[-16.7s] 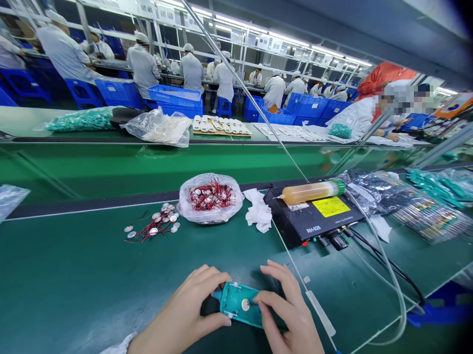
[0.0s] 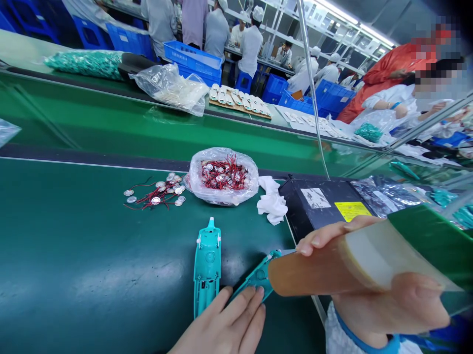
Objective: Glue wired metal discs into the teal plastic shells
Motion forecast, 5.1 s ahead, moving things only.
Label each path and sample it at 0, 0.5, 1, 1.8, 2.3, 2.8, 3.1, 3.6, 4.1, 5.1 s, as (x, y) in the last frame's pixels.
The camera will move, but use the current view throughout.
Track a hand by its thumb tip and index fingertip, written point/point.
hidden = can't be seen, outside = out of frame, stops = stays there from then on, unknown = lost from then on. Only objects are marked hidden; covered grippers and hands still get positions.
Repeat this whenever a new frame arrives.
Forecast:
amber glue syringe with green cap: (355, 263) (360, 262) (352, 251) (347, 245) (347, 245) (346, 243) (350, 241) (356, 243) (375, 241) (311, 232)
teal plastic shell: (253, 285) (253, 285) (250, 283) (251, 281) (250, 281) (252, 280) (251, 281) (252, 281) (256, 281) (250, 296)
teal plastic shell: (208, 270) (208, 270) (208, 270) (208, 270) (208, 270) (208, 270) (208, 270) (208, 270) (208, 270) (219, 264)
left hand: (259, 332)/(263, 310) (262, 338)/(263, 310) (260, 335)/(263, 311) (259, 333)/(263, 309) (258, 336)/(262, 310) (264, 347)/(264, 309) (259, 338)/(263, 309) (264, 342)/(266, 309) (261, 333)/(269, 315) (206, 281)/(214, 276)
right hand: (428, 282)/(355, 229) (430, 284)/(359, 229) (419, 259)/(352, 226) (396, 241)/(350, 219) (404, 240)/(353, 219) (404, 236)/(349, 218) (402, 234)/(354, 215) (418, 243)/(358, 216) outside/(382, 210) (378, 220)/(319, 205)

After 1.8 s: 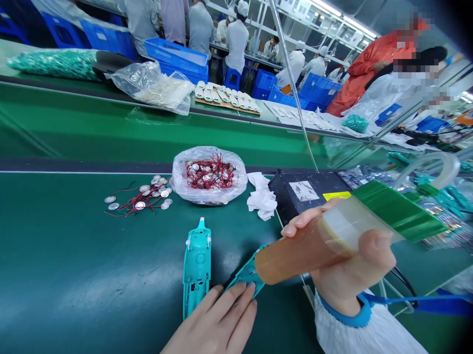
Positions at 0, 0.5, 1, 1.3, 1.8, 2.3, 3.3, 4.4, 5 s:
amber glue syringe with green cap: (327, 237) (327, 237) (326, 236) (329, 233) (335, 235) (356, 230) (293, 227) (280, 229) (282, 226)
teal plastic shell: (243, 279) (243, 279) (243, 279) (244, 280) (244, 279) (247, 278) (243, 295) stops
teal plastic shell: (197, 269) (197, 269) (197, 269) (197, 269) (197, 269) (197, 269) (210, 266) (208, 272) (209, 270)
left hand: (251, 331)/(255, 306) (250, 334)/(255, 307) (255, 345)/(256, 307) (251, 336)/(256, 306) (255, 340)/(258, 306) (251, 331)/(261, 312) (196, 285)/(204, 279) (193, 281)/(206, 278) (195, 280)/(209, 273)
right hand: (370, 230)/(330, 211) (377, 228)/(333, 211) (377, 224)/(330, 210) (375, 223)/(334, 207) (388, 231)/(337, 207) (457, 214)/(362, 200) (353, 210)/(300, 199) (330, 217)/(288, 204) (335, 217)/(291, 202)

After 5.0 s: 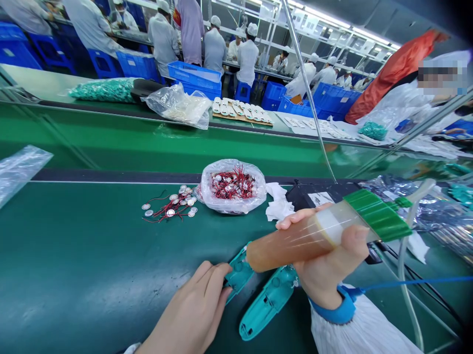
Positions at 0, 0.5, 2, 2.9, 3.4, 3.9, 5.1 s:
amber glue syringe with green cap: (312, 236) (311, 237) (321, 255) (315, 258) (312, 260) hidden (312, 244)
left hand: (224, 284)/(235, 279) (224, 284)/(235, 277) (231, 289)/(235, 280) (226, 292)/(236, 286) stops
right hand: (368, 229)/(319, 213) (366, 229)/(317, 213) (382, 283)/(320, 228) unknown

